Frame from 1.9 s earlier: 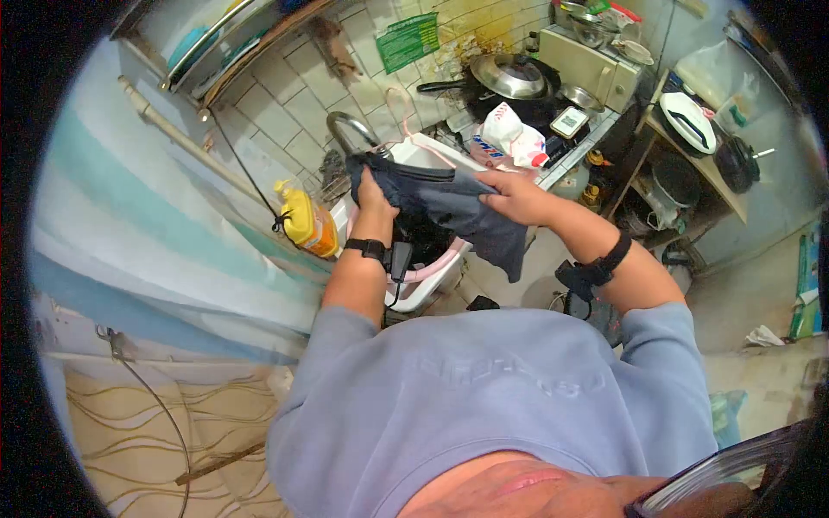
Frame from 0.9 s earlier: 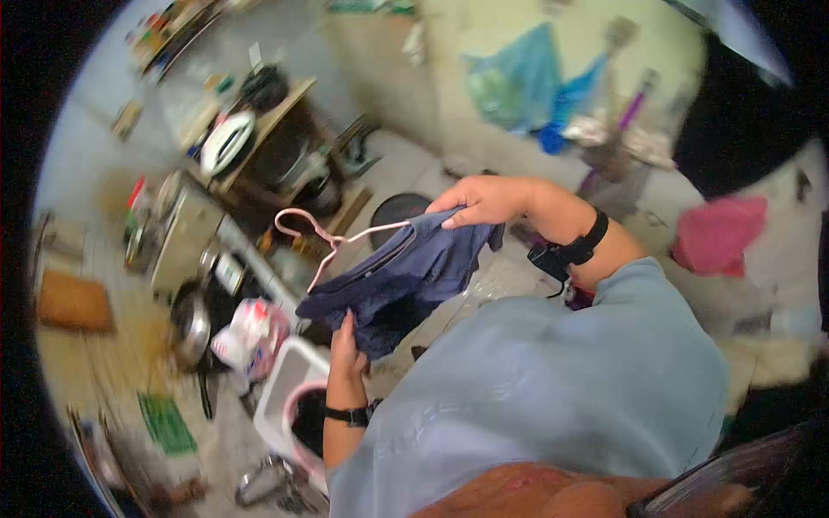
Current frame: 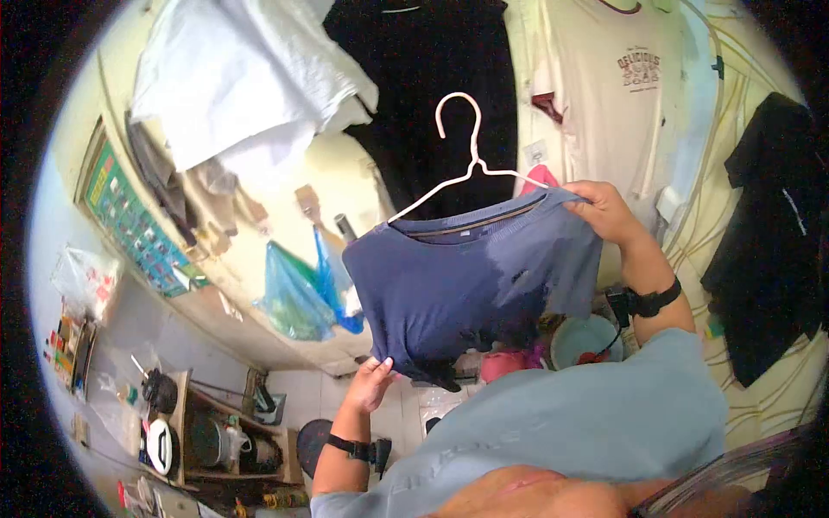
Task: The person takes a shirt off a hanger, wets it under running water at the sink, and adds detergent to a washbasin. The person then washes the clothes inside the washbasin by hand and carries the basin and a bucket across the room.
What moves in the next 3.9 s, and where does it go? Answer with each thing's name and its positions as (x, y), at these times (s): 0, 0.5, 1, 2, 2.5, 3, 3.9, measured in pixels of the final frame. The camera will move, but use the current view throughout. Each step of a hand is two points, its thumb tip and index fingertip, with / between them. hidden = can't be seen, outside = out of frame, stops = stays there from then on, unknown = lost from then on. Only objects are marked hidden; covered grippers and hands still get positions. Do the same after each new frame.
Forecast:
blue T-shirt on a pink hanger: (466, 282) (533, 244) (567, 185) (536, 93) (517, 114) (488, 252) hidden
left hand: (388, 358)/(396, 351) (445, 304)/(451, 302) (475, 274)/(481, 263) (495, 151)/(486, 136) (439, 272)/(440, 263) outside outside
right hand: (567, 203)/(556, 195) (635, 156)/(633, 150) (657, 85)/(658, 82) outside (562, 23)/(560, 15) (400, 303)/(397, 307) (234, 408)/(232, 410)

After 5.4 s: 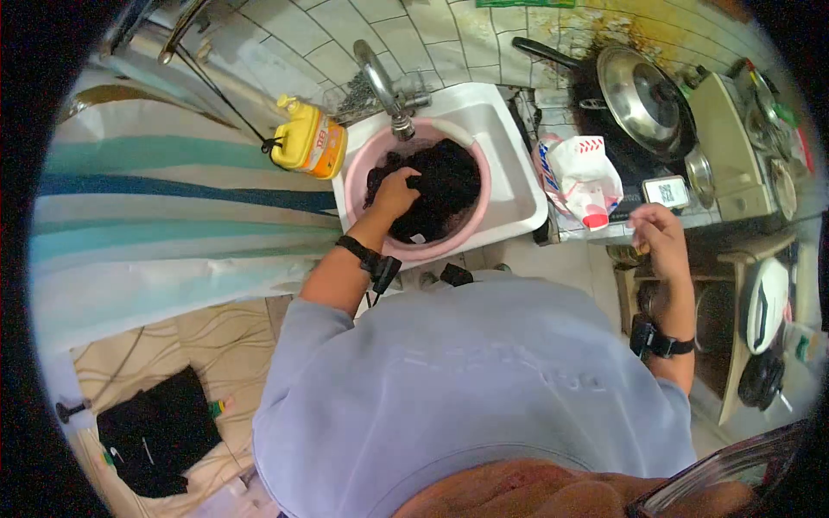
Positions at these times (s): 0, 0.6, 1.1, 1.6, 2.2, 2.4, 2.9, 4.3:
wet black garment: (427, 189) (409, 190) (410, 189) (410, 192) (411, 184) (412, 185) (414, 183) (424, 190)
left hand: (417, 191)/(417, 173) (367, 222)/(354, 207) (367, 238)/(368, 243) (363, 224)/(369, 227) (367, 206)/(367, 207) (371, 203)/(370, 203) (370, 203)/(369, 202) (375, 217)/(374, 222)
right hand: (637, 219)/(633, 214) (449, 205)/(436, 189) (432, 219)/(410, 181) (435, 213)/(412, 178) (437, 209)/(414, 171) (437, 208)/(414, 170) (437, 211)/(416, 172) (579, 211)/(584, 207)

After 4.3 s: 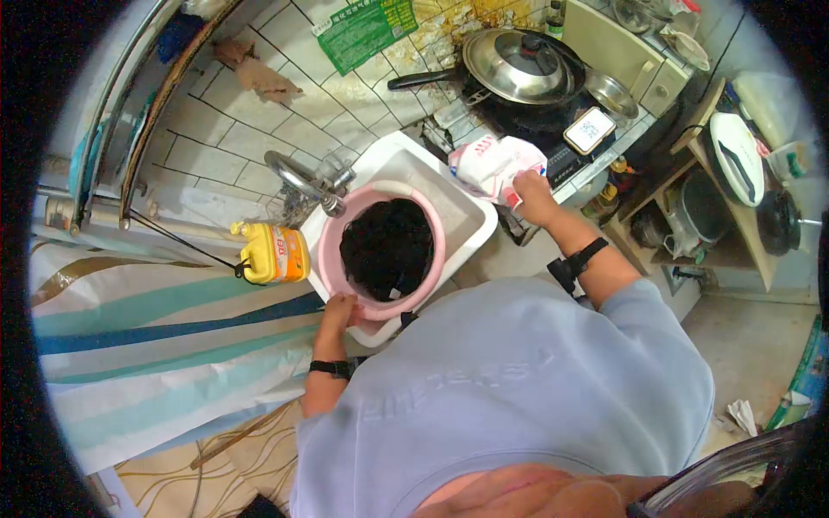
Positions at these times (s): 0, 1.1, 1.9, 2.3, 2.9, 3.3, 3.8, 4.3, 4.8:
left hand: (355, 292)/(356, 297) (356, 303)/(359, 303) (347, 305)/(351, 306) (341, 308)/(348, 310) (337, 309)/(343, 314) (335, 320)/(339, 321) (375, 273)/(363, 248) (387, 265)/(379, 241) (383, 263)/(379, 247)
right hand: (517, 194)/(520, 188) (501, 176)/(507, 167) (509, 178)/(507, 172) (511, 173)/(507, 159) (404, 221)/(386, 218) (379, 230)/(362, 225) (393, 259)/(364, 231) (400, 253)/(379, 233) (392, 242)/(382, 231)

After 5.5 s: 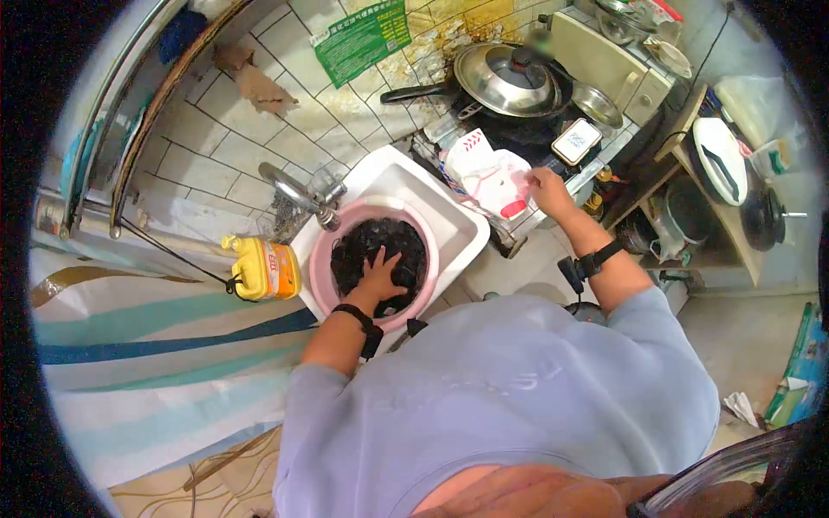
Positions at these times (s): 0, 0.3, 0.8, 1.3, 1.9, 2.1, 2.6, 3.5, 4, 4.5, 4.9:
left hand: (403, 284)/(401, 253) (389, 271)/(389, 255) (337, 281)/(330, 273) (349, 284)/(338, 273) (343, 284)/(333, 274) (338, 281)/(329, 272) (360, 285)/(349, 263) (374, 271)/(371, 255) (380, 288)/(376, 280) (343, 266)/(337, 253) (385, 289)/(375, 267)
right hand: (533, 180)/(525, 173) (518, 193)/(511, 194) (500, 195)/(500, 187) (492, 187)/(497, 177) (518, 171)/(515, 164) (492, 188)/(481, 181) (386, 263)/(366, 246) (356, 238)/(351, 236) (379, 252)/(376, 243) (371, 290)/(362, 293) (393, 281)/(375, 252)

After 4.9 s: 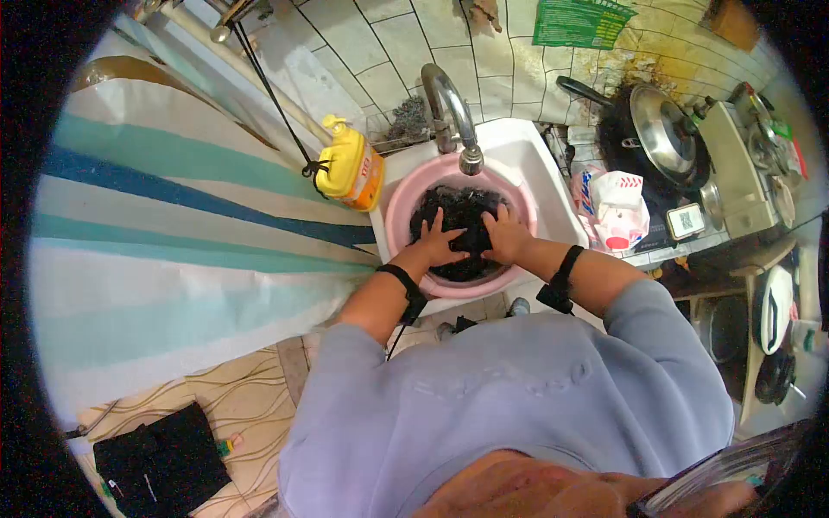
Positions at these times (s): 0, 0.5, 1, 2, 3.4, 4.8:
pink washbasin: (461, 227) (461, 227) (461, 227) (461, 227) (460, 227) (413, 359)
wet black garment: (462, 233) (463, 231) (460, 233) (460, 227) (413, 362) (413, 362)
left hand: (466, 254)/(464, 227) (459, 245)/(461, 212) (451, 229)/(449, 214) (449, 258)/(457, 243) (414, 272)/(397, 264) (375, 406)/(366, 397)
right hand: (484, 252)/(481, 214) (479, 223)/(468, 201) (471, 219)/(461, 206) (486, 241)/(478, 233) (500, 184)/(500, 176) (462, 299)/(452, 291)

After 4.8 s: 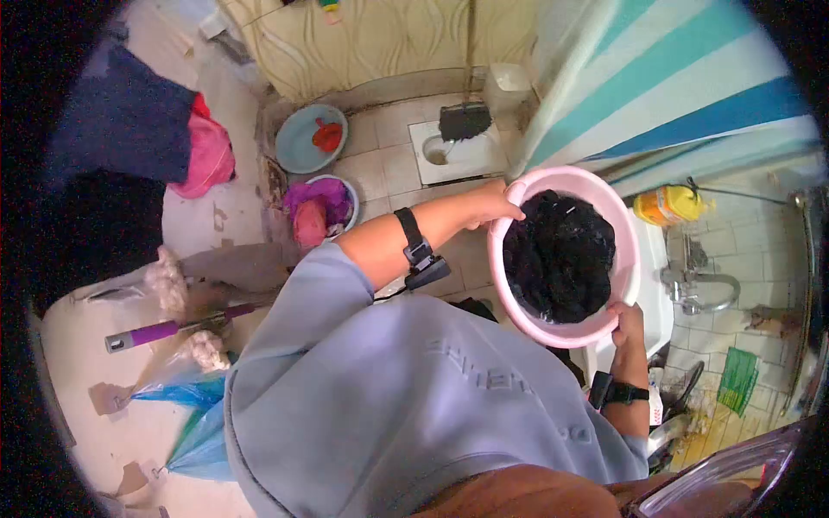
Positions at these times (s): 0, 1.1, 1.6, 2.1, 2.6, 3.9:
pink washbasin: (563, 256) (382, 183) (394, 198) (418, 221) (410, 217) hidden
blue basin with purple and pink clothes: (321, 211) (321, 211) (321, 211) (321, 211) (322, 221) (338, 181)
left hand: (522, 213)/(514, 199) (344, 206)/(340, 214) (365, 214)/(363, 221) (345, 228)/(348, 232) (332, 255)/(330, 252) (303, 218)/(307, 212)
right hand: (614, 303)/(613, 292) (423, 165)/(423, 158) (428, 182)/(428, 178) (445, 206)/(444, 203) (436, 202)/(439, 198) (457, 153)/(454, 154)

